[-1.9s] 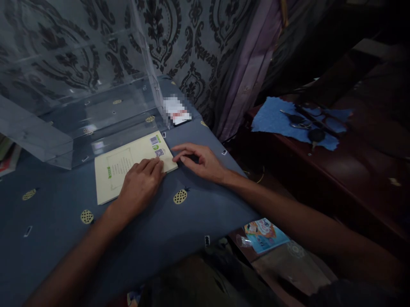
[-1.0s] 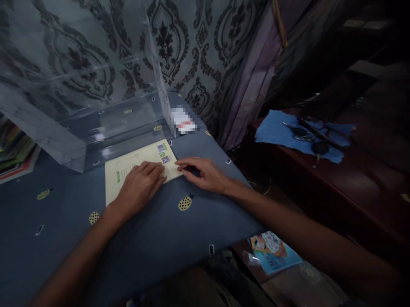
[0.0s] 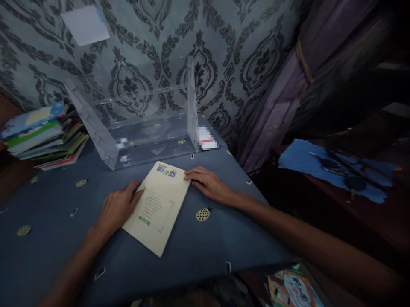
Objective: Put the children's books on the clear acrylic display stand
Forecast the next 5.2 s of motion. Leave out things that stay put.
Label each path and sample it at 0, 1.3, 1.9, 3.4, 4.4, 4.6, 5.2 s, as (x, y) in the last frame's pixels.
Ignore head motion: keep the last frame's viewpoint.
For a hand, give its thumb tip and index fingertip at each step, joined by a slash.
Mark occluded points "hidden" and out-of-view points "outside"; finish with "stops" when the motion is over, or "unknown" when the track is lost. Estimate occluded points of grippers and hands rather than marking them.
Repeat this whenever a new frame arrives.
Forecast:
cream and green children's book: (158, 205) (159, 198) (158, 198) (174, 248) (166, 188) (169, 195) (160, 197)
left hand: (140, 190)/(139, 183) (167, 236)/(170, 224) (164, 236)/(170, 224) (149, 249)/(156, 233) (140, 186)/(146, 180) (145, 189)/(146, 182) (142, 185)/(141, 178)
right hand: (192, 180)/(183, 181) (176, 209)/(166, 210) (176, 213)/(167, 215) (182, 300)/(175, 295) (178, 146)/(179, 151) (174, 156)/(178, 164) (173, 166)/(175, 160)

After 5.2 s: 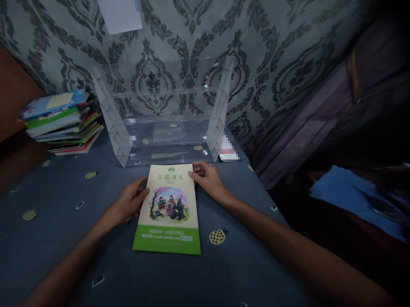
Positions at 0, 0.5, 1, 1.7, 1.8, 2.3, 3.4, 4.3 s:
cream and green children's book: (169, 206) (169, 205) (170, 206) (170, 206) (169, 206) (169, 207) (168, 206) (146, 217)
left hand: (153, 190)/(151, 180) (149, 189)/(151, 182) (155, 180)/(159, 173) (154, 180)/(160, 172) (154, 180)/(160, 172) (154, 181)/(161, 171) (154, 180)/(160, 172) (173, 192)/(177, 189)
right hand: (188, 173)/(190, 167) (190, 172)/(189, 165) (191, 176)/(185, 172) (187, 178)/(180, 177) (187, 178)/(180, 177) (187, 178)/(180, 177) (188, 178)/(183, 173) (188, 178)/(181, 177)

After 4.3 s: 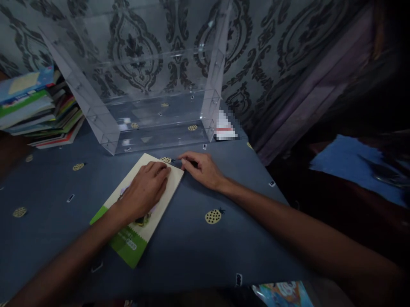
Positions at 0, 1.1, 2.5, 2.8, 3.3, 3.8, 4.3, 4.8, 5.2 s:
cream and green children's book: (139, 205) (141, 204) (137, 200) (138, 195) (136, 197) (136, 194) (136, 195) (135, 193) (138, 193)
left hand: (166, 177)/(171, 173) (177, 177)/(174, 179) (166, 173)/(166, 164) (162, 177)/(163, 165) (137, 246)/(149, 217) (148, 233)/(152, 221) (143, 232)/(155, 219) (146, 232)/(153, 219) (136, 191)/(142, 180)
right hand: (182, 161)/(174, 161) (187, 155)/(179, 154) (176, 169)/(163, 167) (174, 170)/(164, 164) (168, 188)/(157, 184) (165, 195)/(155, 194) (162, 202)/(153, 202) (153, 236)/(149, 230) (153, 247)/(152, 236)

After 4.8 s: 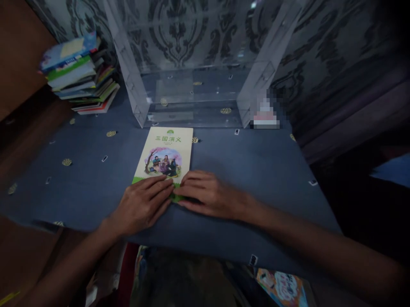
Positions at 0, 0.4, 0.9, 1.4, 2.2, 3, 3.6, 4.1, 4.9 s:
left hand: (170, 198)/(177, 189) (163, 162)/(168, 154) (162, 145)/(167, 139) (162, 145)/(166, 137) (191, 145)/(198, 128) (169, 141)/(172, 131) (169, 139)/(172, 131) (168, 138)/(172, 131) (163, 137)/(170, 131)
right hand: (178, 201)/(174, 196) (176, 211)/(174, 203) (178, 201)/(172, 196) (179, 201)/(176, 195) (180, 200)/(175, 191) (175, 184)/(172, 164) (179, 144)/(179, 135) (173, 157)/(171, 142) (156, 203)/(147, 186)

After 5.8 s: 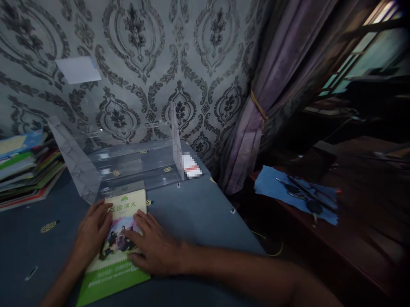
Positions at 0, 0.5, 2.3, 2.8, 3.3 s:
cream and green children's book: (119, 241) (121, 236) (125, 228) (133, 213) (126, 212)
right hand: (127, 259)/(124, 233) (135, 237)/(133, 218) (145, 213)/(144, 206) (160, 213)/(159, 206) (162, 213)/(157, 208)

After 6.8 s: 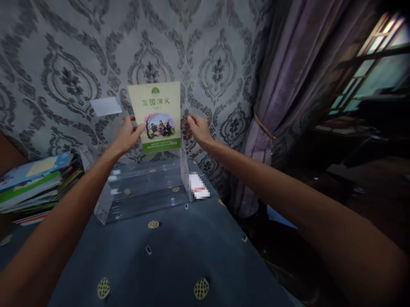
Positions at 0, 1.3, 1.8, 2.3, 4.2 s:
blue book with a pale yellow panel: (37, 168) (30, 168) (37, 156) outside hidden

